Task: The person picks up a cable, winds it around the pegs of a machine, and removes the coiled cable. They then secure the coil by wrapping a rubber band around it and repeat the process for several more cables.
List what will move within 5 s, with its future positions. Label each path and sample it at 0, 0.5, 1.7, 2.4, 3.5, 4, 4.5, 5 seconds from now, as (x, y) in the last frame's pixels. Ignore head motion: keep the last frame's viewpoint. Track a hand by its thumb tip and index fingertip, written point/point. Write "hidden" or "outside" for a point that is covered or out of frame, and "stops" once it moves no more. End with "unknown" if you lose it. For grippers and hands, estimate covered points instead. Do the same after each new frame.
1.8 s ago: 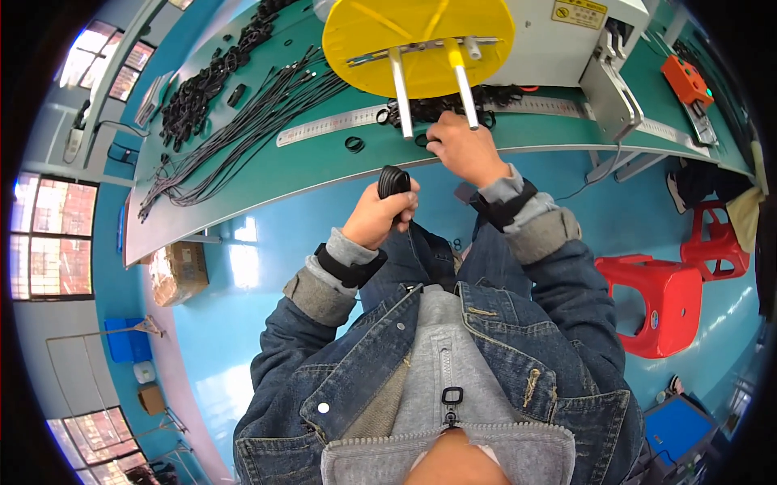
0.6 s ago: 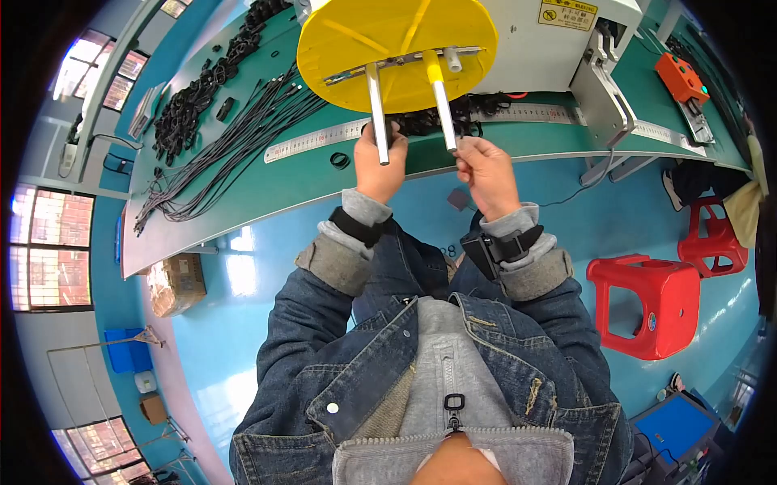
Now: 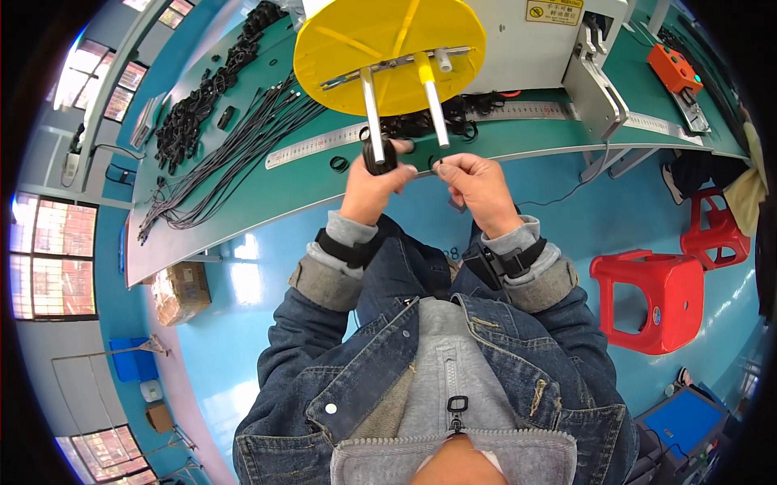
black cable: (379, 156) (392, 189) (380, 205) hidden hidden hidden hidden hidden
black cable: hidden hidden hidden hidden (336, 204) (390, 91) stops
black rubber band: (426, 171) (420, 211) (383, 208) hidden hidden hidden hidden hidden
left hand: (408, 169)/(400, 154) (414, 201)/(410, 189) (397, 216)/(415, 196) (228, 133)/(229, 130) (316, 207)/(317, 193) (375, 103)/(374, 89) (367, 99)/(365, 84) (350, 113)/(346, 93)
right hand: (439, 168)/(435, 172) (426, 216)/(416, 212) (440, 175)/(440, 180) (466, 233)/(466, 239) (461, 183)/(463, 148) (451, 98)/(454, 84) (483, 107)/(486, 102) (488, 181)/(490, 179)

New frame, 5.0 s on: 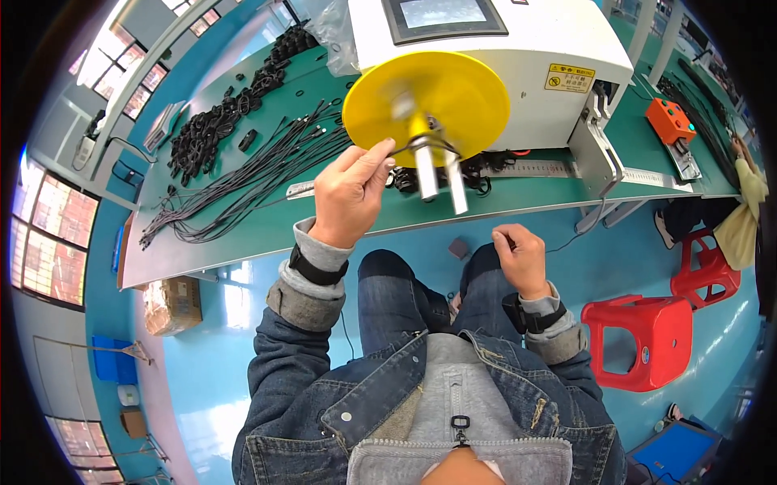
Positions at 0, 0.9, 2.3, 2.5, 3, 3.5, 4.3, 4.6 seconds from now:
black cable: (425, 144) (459, 159) (459, 170) (460, 169) (443, 250) (421, 265) (397, 259) (378, 248)
left hand: (390, 164)/(390, 145) (443, 186)/(445, 147) (453, 187)/(445, 144) (458, 193)/(447, 151) (430, 258)/(429, 226) (429, 260)/(436, 273) (418, 269)/(419, 264) (393, 259)/(397, 248)
right hand: (497, 233)/(499, 232) (479, 213)/(483, 199) (444, 183)/(471, 153) (443, 182)/(464, 162) (449, 239)/(456, 220) (426, 256)/(433, 243) (432, 225)/(430, 211) (422, 208)/(426, 206)

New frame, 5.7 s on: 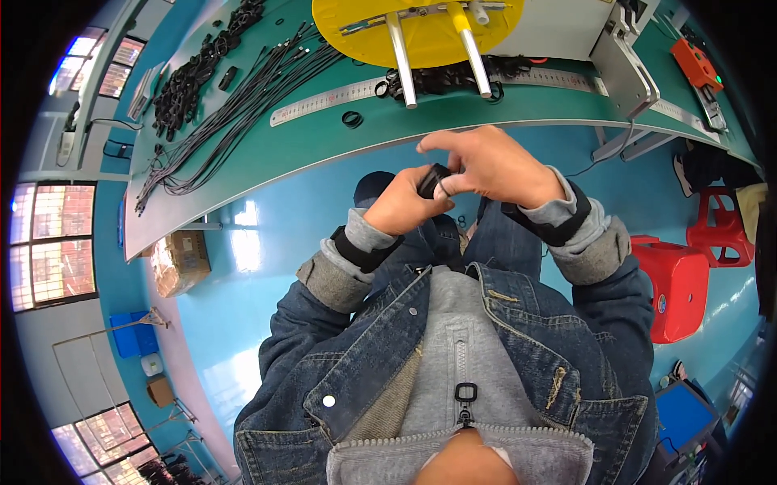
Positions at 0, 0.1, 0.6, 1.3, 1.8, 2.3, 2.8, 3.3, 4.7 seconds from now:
black cable: (432, 182) (438, 187) (411, 177) (430, 208) (438, 206) (436, 187) (403, 188) (406, 198) (395, 194)
black rubber band: (443, 188) (443, 200) (425, 175) hidden hidden hidden hidden hidden hidden
left hand: (449, 206)/(447, 192) (453, 209)/(453, 188) (423, 191)/(444, 158) (418, 168)/(451, 200) (443, 220)/(458, 206) (452, 221)/(452, 203) (379, 153)/(425, 172) (386, 153)/(427, 164) (369, 148)/(412, 165)
right hand: (448, 186)/(435, 155) (450, 196)/(433, 164) (454, 157)/(445, 155) (421, 176)/(452, 180) (426, 181)/(454, 183) (423, 192)/(443, 182) (408, 224)/(401, 145) (408, 221)/(395, 160) (406, 223)/(380, 155)

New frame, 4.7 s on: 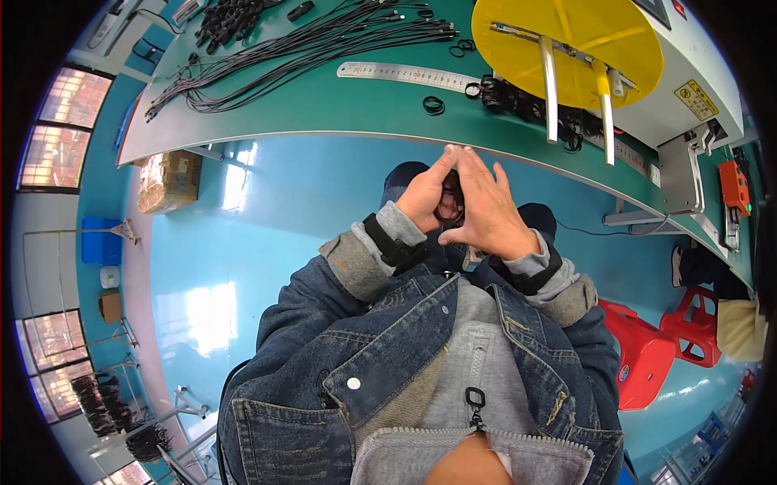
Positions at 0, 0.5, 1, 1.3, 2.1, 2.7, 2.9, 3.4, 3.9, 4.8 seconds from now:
black cable: (450, 198) (416, 174) outside hidden hidden hidden hidden hidden hidden hidden
black cable: hidden hidden hidden (330, 59) (290, 52) (458, 176) (510, 175) (569, 96) (564, 69) (557, 62)
left hand: (443, 142)/(476, 177) (389, 127)/(430, 161) (241, 3)/(268, 7) (344, 54)/(340, 50) (293, 57)/(292, 48) (443, 180)/(454, 175) (453, 169)/(460, 163) (533, 96)/(541, 81) (532, 68)/(534, 61) (524, 64)/(526, 53)
right hand: (447, 228)/(453, 155) (476, 227)/(486, 165) (495, 247)/(498, 219) (491, 249)/(492, 225) (554, 219)/(578, 166) (610, 249)/(624, 213) (617, 244)/(654, 213) (607, 141)/(632, 122) (592, 99)/(602, 97) (589, 93)/(599, 93)

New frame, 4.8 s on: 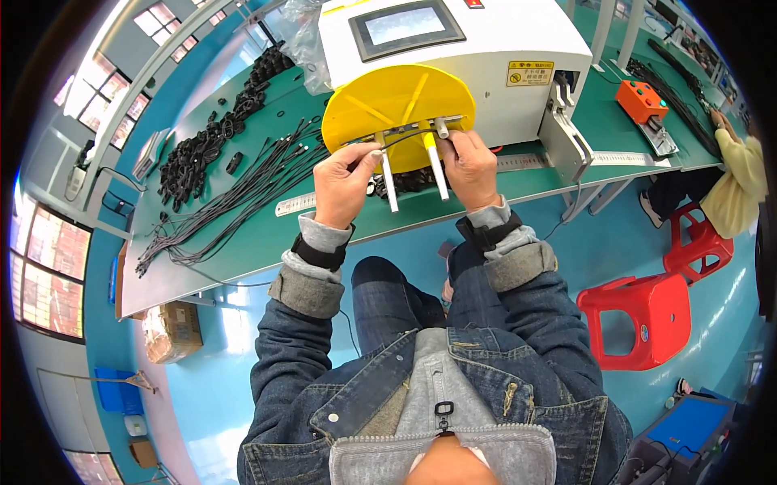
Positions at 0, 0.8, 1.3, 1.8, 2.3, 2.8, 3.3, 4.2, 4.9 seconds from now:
black cable: (403, 138) (402, 150) (410, 165) (428, 164) (427, 166) (426, 164) (419, 174) (422, 241) (419, 251)
left hand: (378, 158)/(377, 148) (377, 176)/(374, 157) (390, 195)/(388, 159) (424, 185)/(417, 151) (420, 176)/(393, 134) (418, 174)/(395, 134) (413, 184)/(413, 160) (424, 249)/(420, 224) (425, 255)/(418, 235)
right hand: (442, 143)/(448, 137) (482, 195)/(484, 193) (466, 211)/(467, 210) (445, 201)/(448, 201) (422, 174)/(440, 152) (415, 179)/(429, 152) (412, 180)/(430, 171) (421, 242)/(431, 239) (421, 249)/(427, 246)

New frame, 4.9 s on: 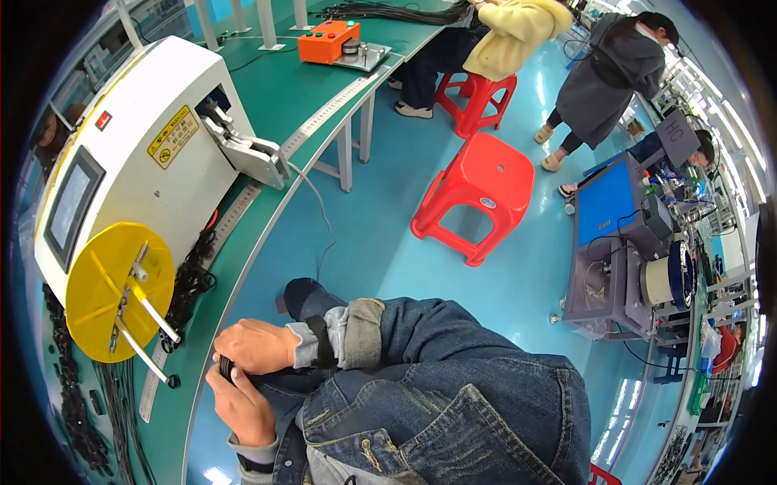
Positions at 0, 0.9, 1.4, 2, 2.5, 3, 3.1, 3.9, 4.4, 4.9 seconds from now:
black cable: (227, 367) (256, 364) (245, 368) (246, 366) (226, 356) (205, 337) (203, 330) (207, 328) (199, 327) (198, 328)
left hand: (231, 370)/(214, 358) (262, 355)/(273, 355) (245, 360)/(257, 358) (271, 373)/(263, 371) (248, 353)/(245, 357) (225, 324)/(225, 330) (220, 318)/(221, 324) (195, 307)/(200, 309) (187, 309)/(186, 310) (185, 314)/(181, 317)
right hand: (229, 363)/(231, 355) (261, 372)/(247, 359) (240, 355)/(244, 349) (244, 365)/(244, 353) (221, 268)/(217, 263) (213, 275)/(213, 272) (213, 269)/(214, 266) (202, 286)/(201, 285) (198, 306)/(200, 304) (205, 299)/(208, 297)

